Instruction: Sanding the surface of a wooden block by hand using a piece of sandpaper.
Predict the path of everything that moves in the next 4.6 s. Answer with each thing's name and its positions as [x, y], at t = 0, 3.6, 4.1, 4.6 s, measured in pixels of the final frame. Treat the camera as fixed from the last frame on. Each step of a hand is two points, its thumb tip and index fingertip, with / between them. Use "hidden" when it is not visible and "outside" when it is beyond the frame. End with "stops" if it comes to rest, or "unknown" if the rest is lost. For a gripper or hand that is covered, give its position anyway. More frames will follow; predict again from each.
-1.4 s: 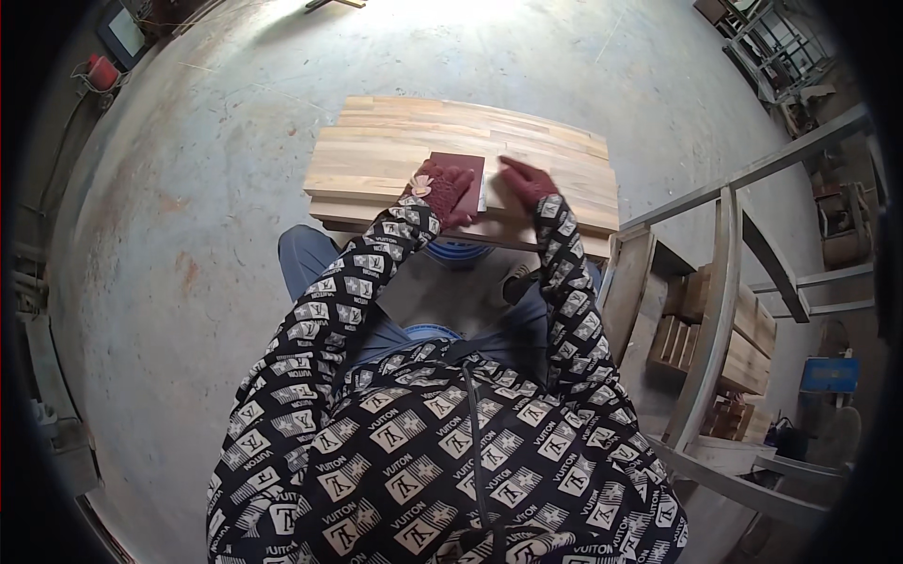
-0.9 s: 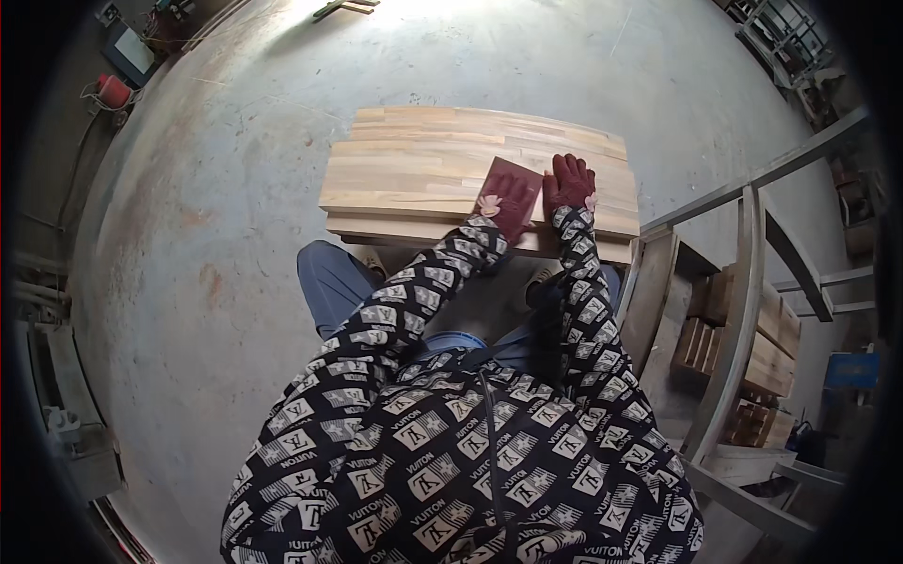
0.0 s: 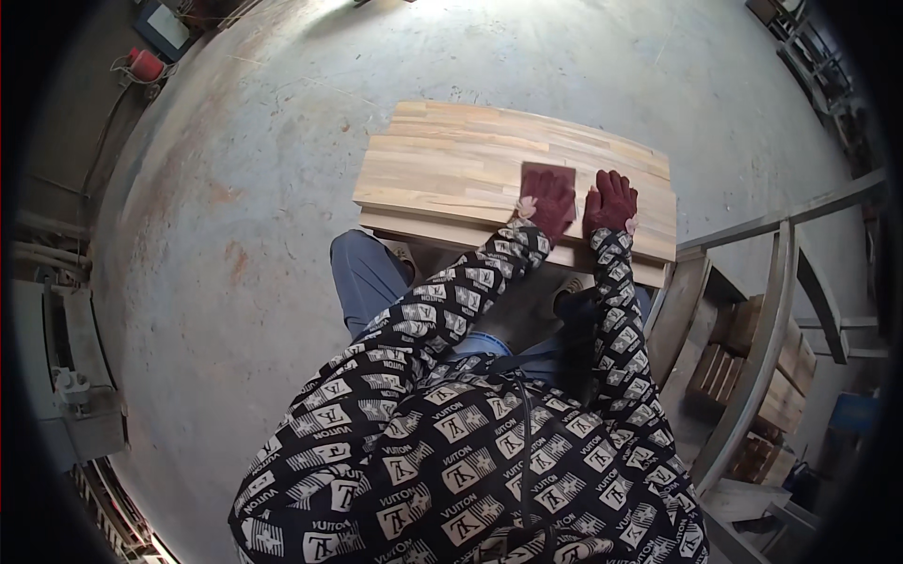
dark red sandpaper pad: [547, 190] [562, 207] [399, 181] [411, 166]
left hand: [551, 215]/[557, 182] [571, 228]/[575, 201] [422, 195]/[414, 175] [438, 178]/[429, 149]

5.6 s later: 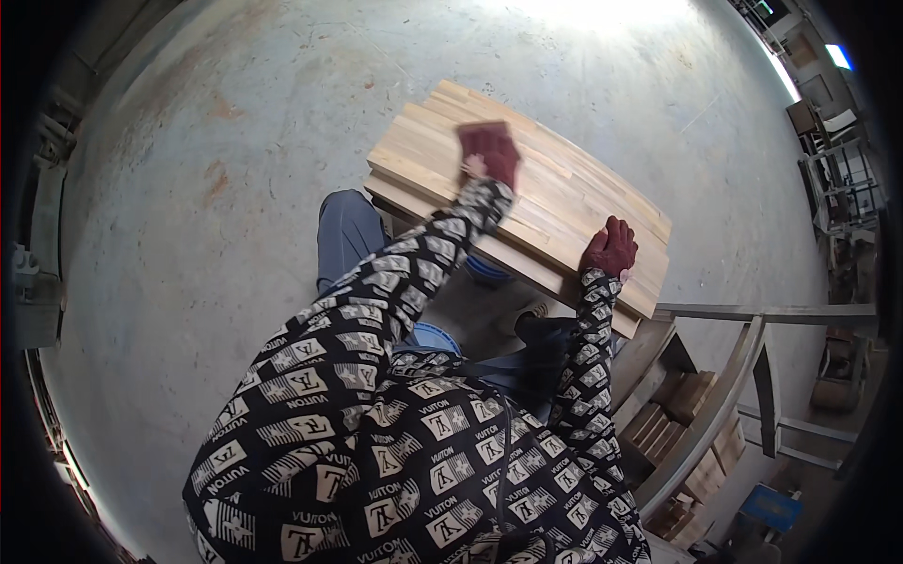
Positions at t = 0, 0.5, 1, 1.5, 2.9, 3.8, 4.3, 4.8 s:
dark red sandpaper pad: [487, 147] [429, 123] [534, 185] [536, 187] [463, 178] [553, 237] [424, 156] [433, 153]
left hand: [500, 170]/[492, 161] [452, 127]/[450, 114] [543, 197]/[547, 187] [544, 211]/[550, 188] [491, 192]/[480, 175] [556, 270]/[569, 243] [453, 183]/[450, 158] [460, 176]/[464, 148]

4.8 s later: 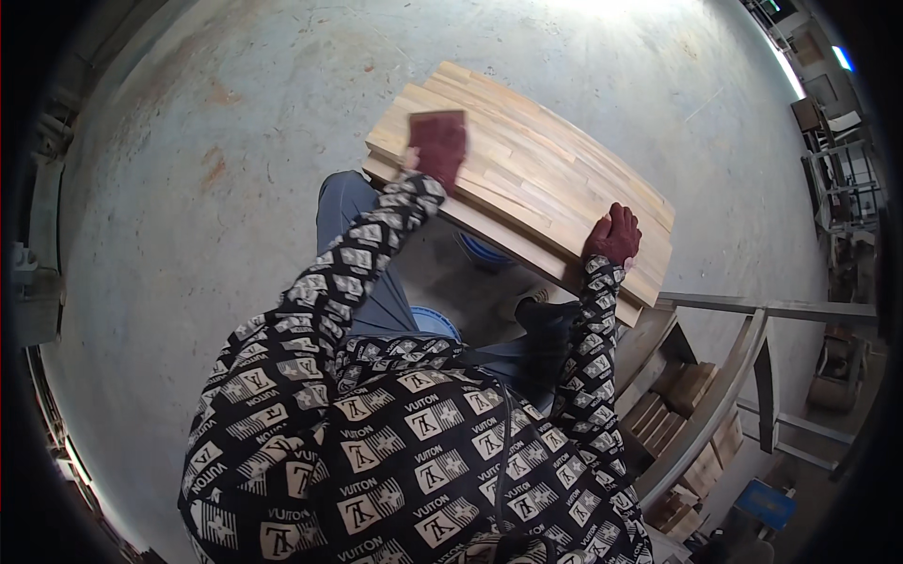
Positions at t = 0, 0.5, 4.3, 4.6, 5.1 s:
dark red sandpaper pad: [437, 137] [564, 216] [486, 170] [399, 126] [463, 143]
left hand: [464, 160]/[468, 133] [566, 240]/[580, 223] [498, 199]/[508, 170] [435, 138]/[426, 119] [488, 172]/[496, 145]

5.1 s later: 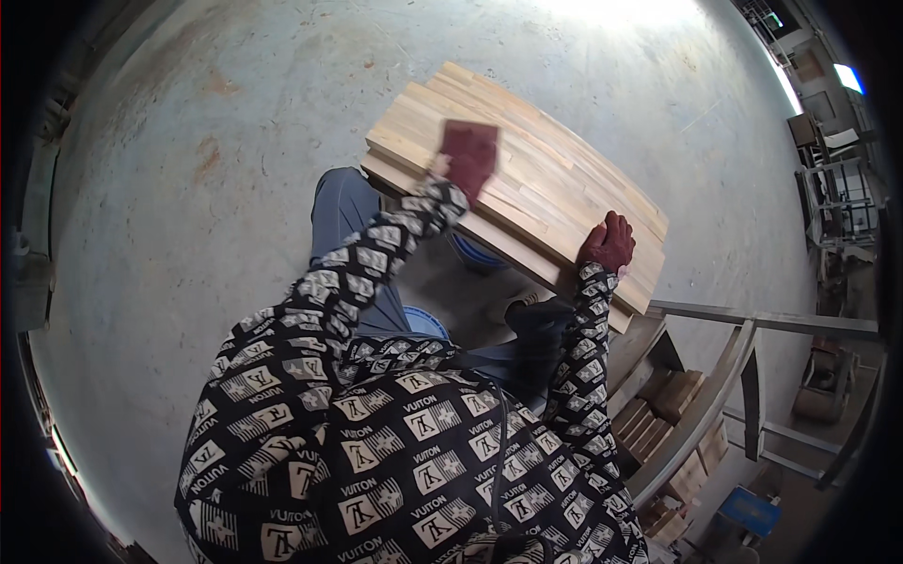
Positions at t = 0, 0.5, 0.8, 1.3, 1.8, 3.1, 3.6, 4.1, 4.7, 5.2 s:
dark red sandpaper pad: [468, 147] [565, 227] [420, 112] [578, 217] [509, 143] [396, 132] [448, 165] [542, 231] [506, 180] [413, 122]
left hand: [491, 177]/[500, 151] [563, 250]/[579, 231] [451, 133]/[452, 110] [577, 243]/[590, 223] [521, 163]/[519, 143] [428, 151]/[425, 125] [444, 188]/[461, 163] [537, 259]/[554, 232] [516, 207]/[520, 179] [440, 143]/[440, 116]

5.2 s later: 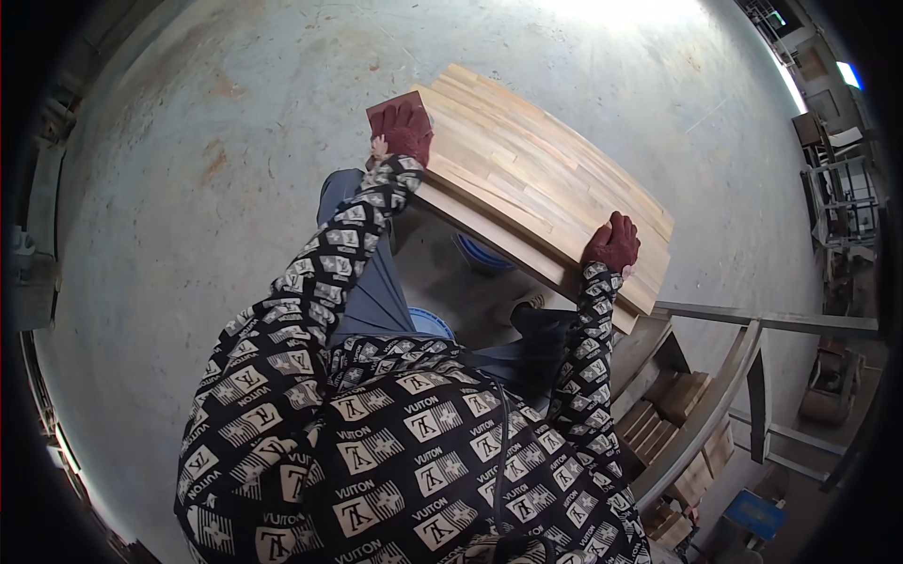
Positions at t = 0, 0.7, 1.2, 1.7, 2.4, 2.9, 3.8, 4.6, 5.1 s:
dark red sandpaper pad: [399, 121] [392, 103] [520, 170] [547, 178] [534, 173] [388, 120] [414, 154] [587, 241] [575, 235]
left hand: [427, 141]/[426, 113] [425, 112]/[415, 95] [525, 195]/[528, 174] [552, 205]/[551, 187] [535, 201]/[537, 187] [415, 135]/[414, 112] [454, 176]/[455, 149] [579, 280]/[603, 236] [567, 218]/[592, 227]
right hand: [605, 222]/[609, 212] [603, 221]/[607, 211] [601, 221]/[605, 214] [601, 221]/[605, 212] [603, 222]/[607, 214] [609, 227]/[611, 220] [604, 223]/[610, 215] [602, 253]/[588, 227] [546, 245]/[576, 211]

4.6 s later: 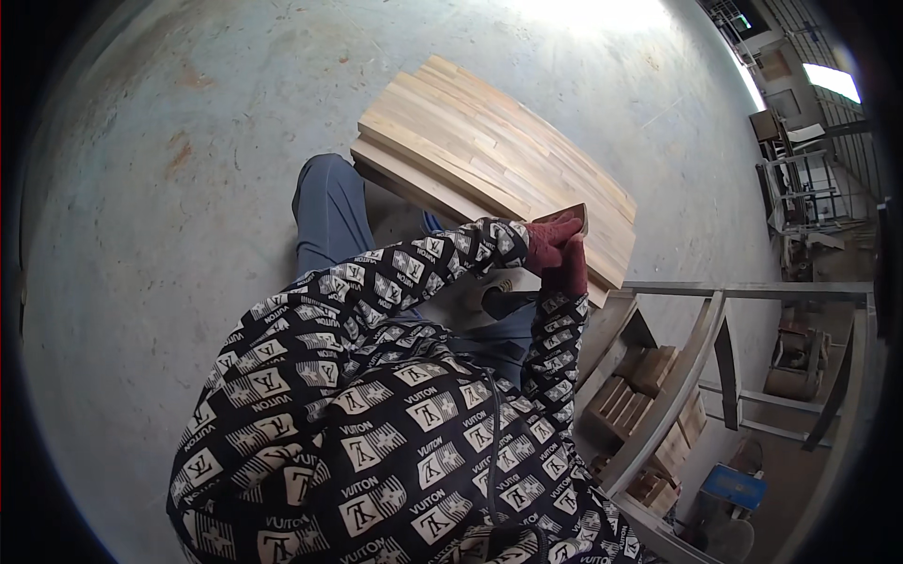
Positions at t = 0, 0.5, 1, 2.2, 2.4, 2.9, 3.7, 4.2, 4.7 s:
dark red sandpaper pad: [562, 224] [552, 217] [566, 219] [563, 226] [602, 260] [531, 200] [545, 208] [473, 174] [613, 270]
left hand: [555, 261]/[576, 220] [546, 200]/[568, 210] [433, 126]/[404, 96] [414, 134]/[393, 95] [408, 135]/[388, 97] [410, 136]/[390, 97] [415, 134]/[394, 96] [418, 132]/[399, 94] [408, 134]/[389, 96]
right hand: [577, 234]/[562, 212] [526, 227]/[552, 195] [537, 223]/[554, 201] [550, 245]/[556, 219] [581, 263]/[595, 241] [493, 218]/[501, 188] [522, 220]/[531, 196] [459, 195]/[478, 174] [590, 258]/[608, 245]

